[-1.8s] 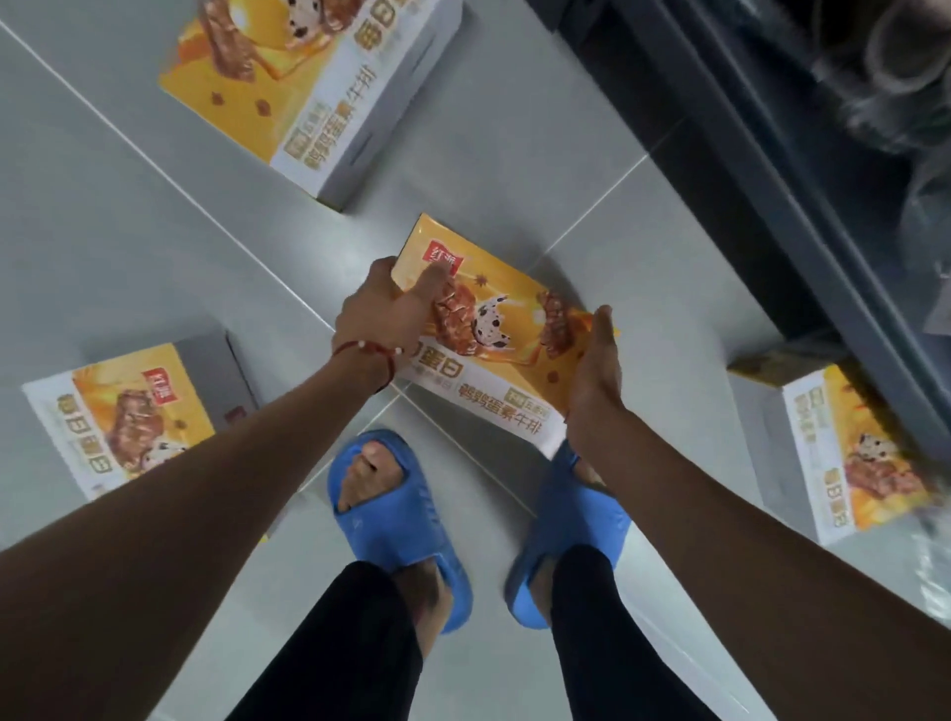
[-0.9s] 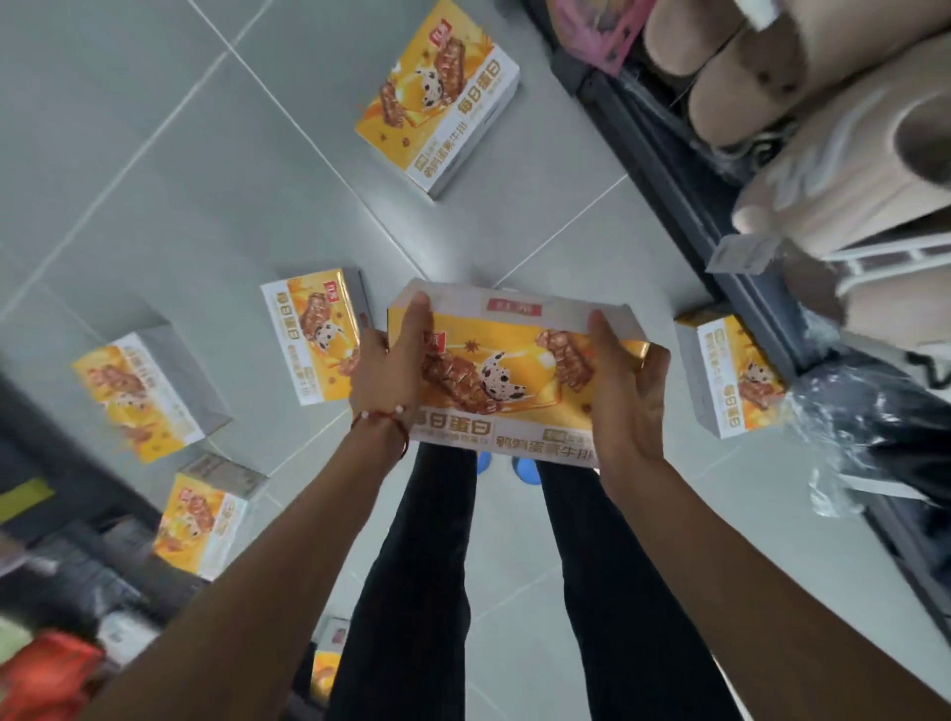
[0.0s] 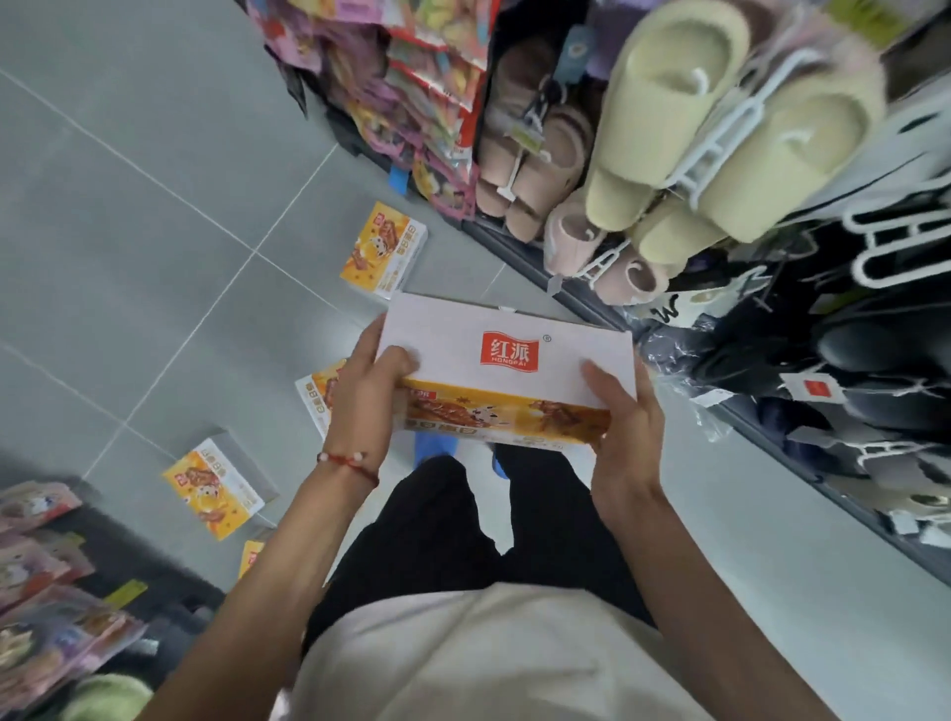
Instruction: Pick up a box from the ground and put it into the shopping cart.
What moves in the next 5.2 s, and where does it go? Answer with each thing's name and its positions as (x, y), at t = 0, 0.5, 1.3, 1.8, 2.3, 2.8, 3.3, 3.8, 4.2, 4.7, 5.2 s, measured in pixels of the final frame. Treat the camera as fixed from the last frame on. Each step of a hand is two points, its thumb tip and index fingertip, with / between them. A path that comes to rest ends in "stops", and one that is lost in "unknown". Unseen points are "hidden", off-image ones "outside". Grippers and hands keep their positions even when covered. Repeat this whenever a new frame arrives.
yellow and white snack box: (505, 369) (577, 478) outside outside outside outside outside outside outside outside outside
left hand: (415, 359)/(415, 318) (505, 417)/(494, 362) outside outside outside outside outside outside outside outside outside
right hand: (583, 375)/(591, 345) (661, 521)/(701, 488) outside outside outside outside outside outside outside outside outside

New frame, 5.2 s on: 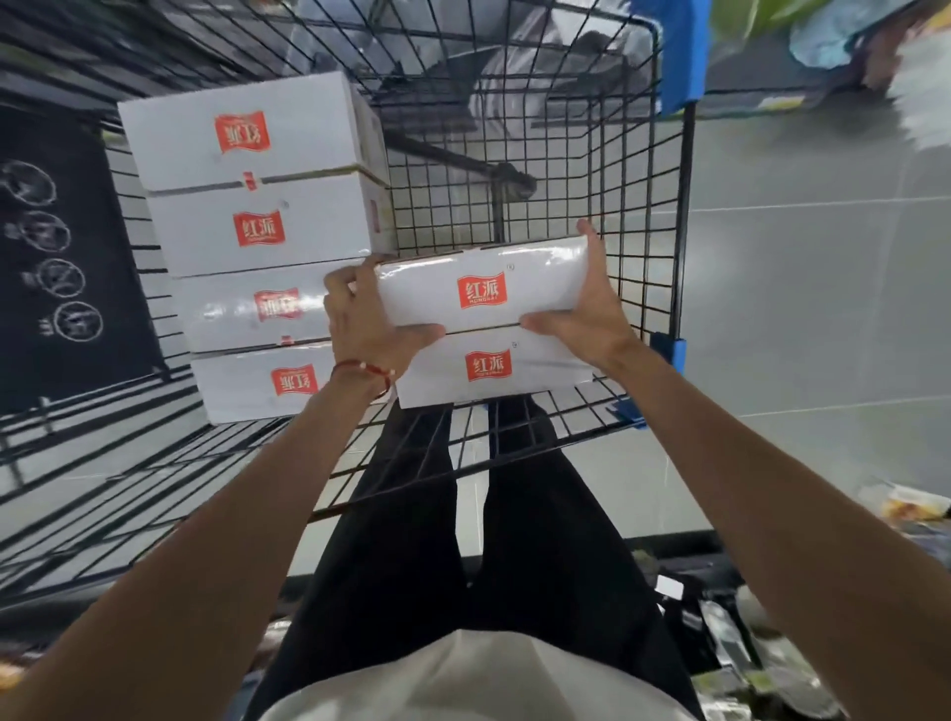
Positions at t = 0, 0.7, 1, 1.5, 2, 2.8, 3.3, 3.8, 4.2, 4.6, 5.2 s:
left hand: (444, 328)/(385, 263) (425, 353)/(399, 281) (417, 354)/(401, 281) (441, 392)/(460, 334) (776, 616)/(827, 581) outside outside outside outside outside outside
right hand: (524, 330)/(579, 228) (541, 339)/(592, 250) (562, 347)/(577, 285) (621, 457)/(630, 419) (810, 692)/(832, 662) outside outside outside outside outside outside

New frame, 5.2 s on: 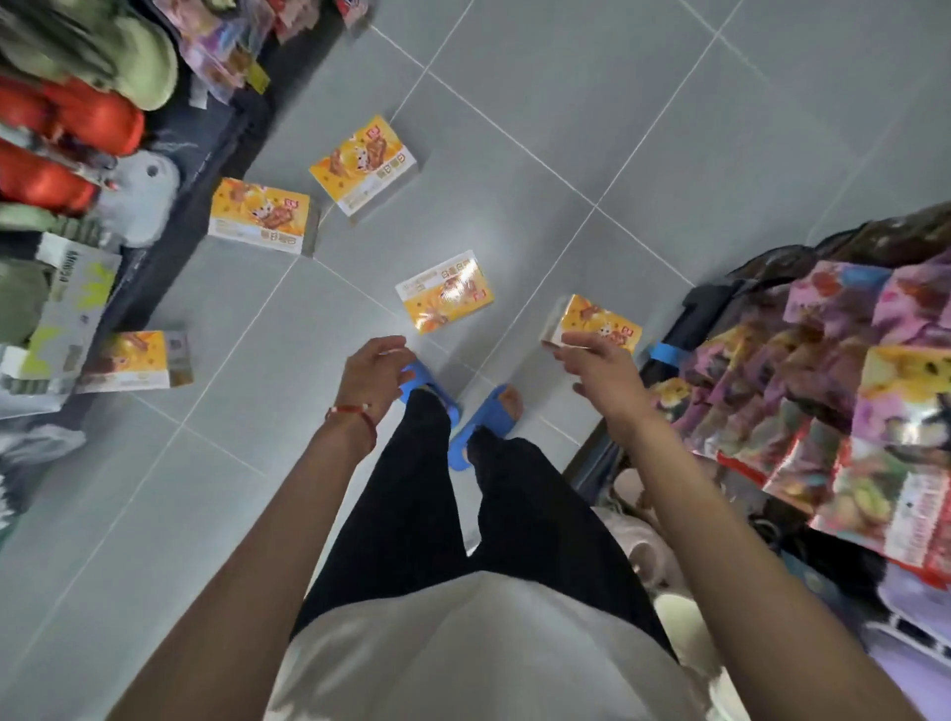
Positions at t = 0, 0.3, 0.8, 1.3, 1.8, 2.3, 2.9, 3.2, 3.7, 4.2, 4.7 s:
yellow and white snack box: (444, 291) (444, 291) (444, 291) (445, 292) (443, 294) (445, 291) (403, 289) (344, 310) (246, 385) (55, 656) outside
left hand: (407, 359)/(409, 347) (423, 331)/(420, 322) (438, 314)/(413, 320) (431, 314)/(416, 323) (410, 300)/(410, 306) (408, 287)/(399, 294) (355, 289)/(351, 301) (280, 322)/(277, 338) (156, 454)/(128, 476) outside outside
right hand: (562, 351)/(558, 338) (523, 316)/(521, 312) (494, 305)/(498, 306) (456, 299)/(471, 282) (458, 280)/(470, 288) (459, 273)/(467, 270) (416, 270)/(436, 250) (358, 274)/(377, 236) (252, 323)/(243, 274) outside outside

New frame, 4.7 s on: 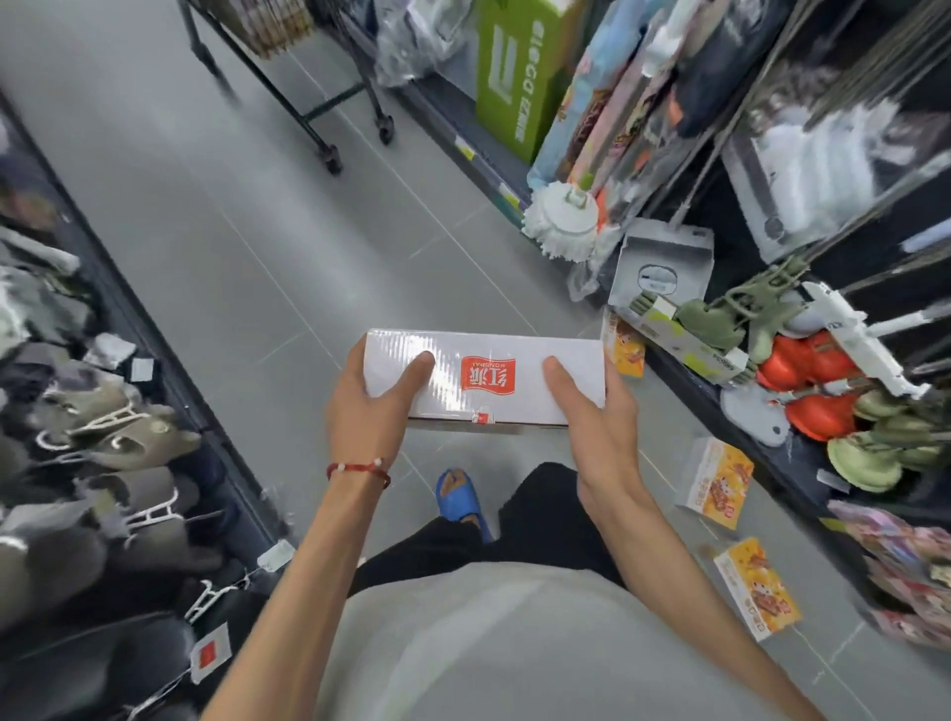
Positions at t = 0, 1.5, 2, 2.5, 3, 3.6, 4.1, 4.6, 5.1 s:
yellow and white snack box: (486, 378) outside outside outside outside outside stops
left hand: (428, 352)/(396, 340) outside outside outside outside outside outside outside outside
right hand: (552, 362)/(564, 346) outside outside outside outside outside outside outside outside

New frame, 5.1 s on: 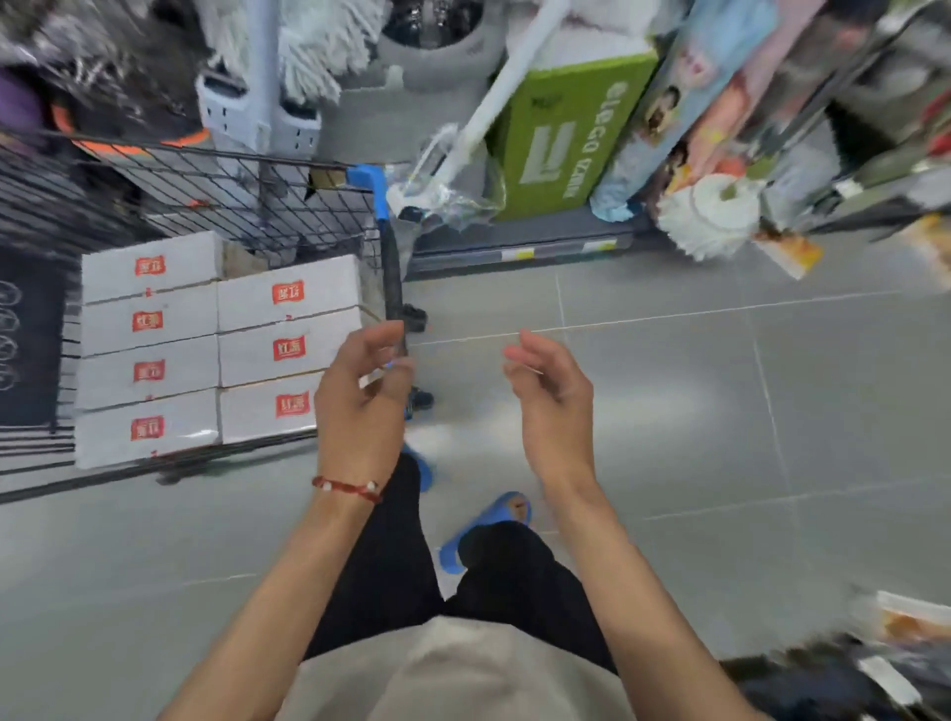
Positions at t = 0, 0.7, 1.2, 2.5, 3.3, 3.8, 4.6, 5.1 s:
yellow and white snack box: hidden (936, 253) (936, 253) (936, 253) (936, 253) (937, 252) outside outside
left hand: (401, 361)/(405, 330) (883, 290)/(939, 267) outside outside outside outside/(916, 232) outside outside
right hand: (515, 368)/(512, 343) (943, 354)/outside outside outside outside outside outside outside

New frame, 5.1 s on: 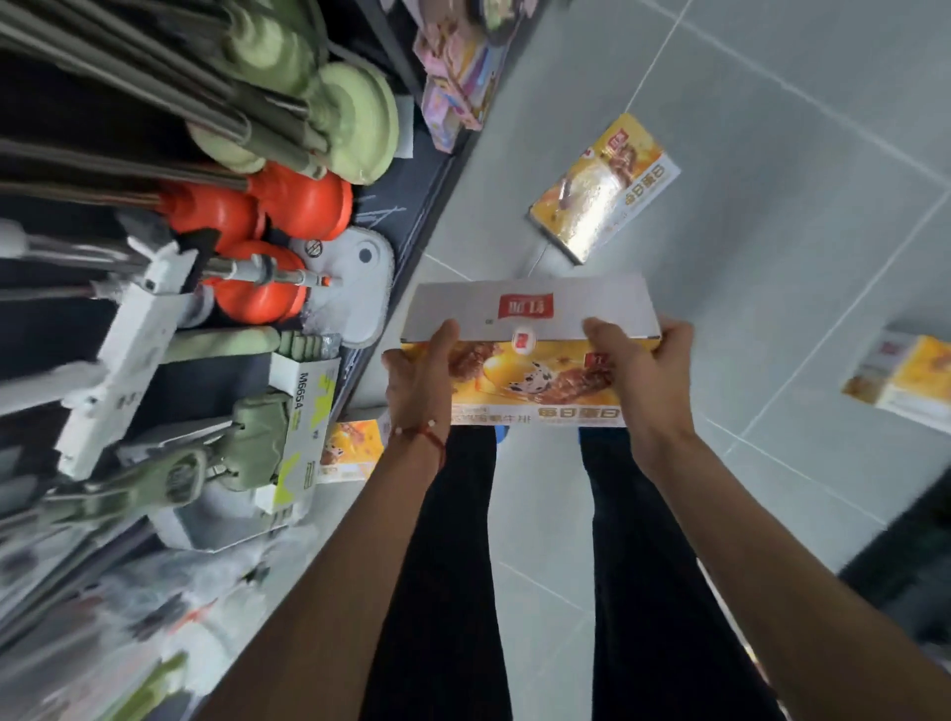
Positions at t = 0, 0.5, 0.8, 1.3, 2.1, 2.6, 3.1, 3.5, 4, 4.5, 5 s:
yellow and white snack box: (530, 351) (532, 479) (504, 680) outside outside outside outside outside outside outside outside
left hand: (457, 319)/(434, 338) (422, 594)/(380, 573) outside outside outside outside outside outside outside outside outside
right hand: (590, 328)/(633, 326) (663, 509)/(733, 393) outside/(669, 560) outside outside outside outside outside outside outside outside

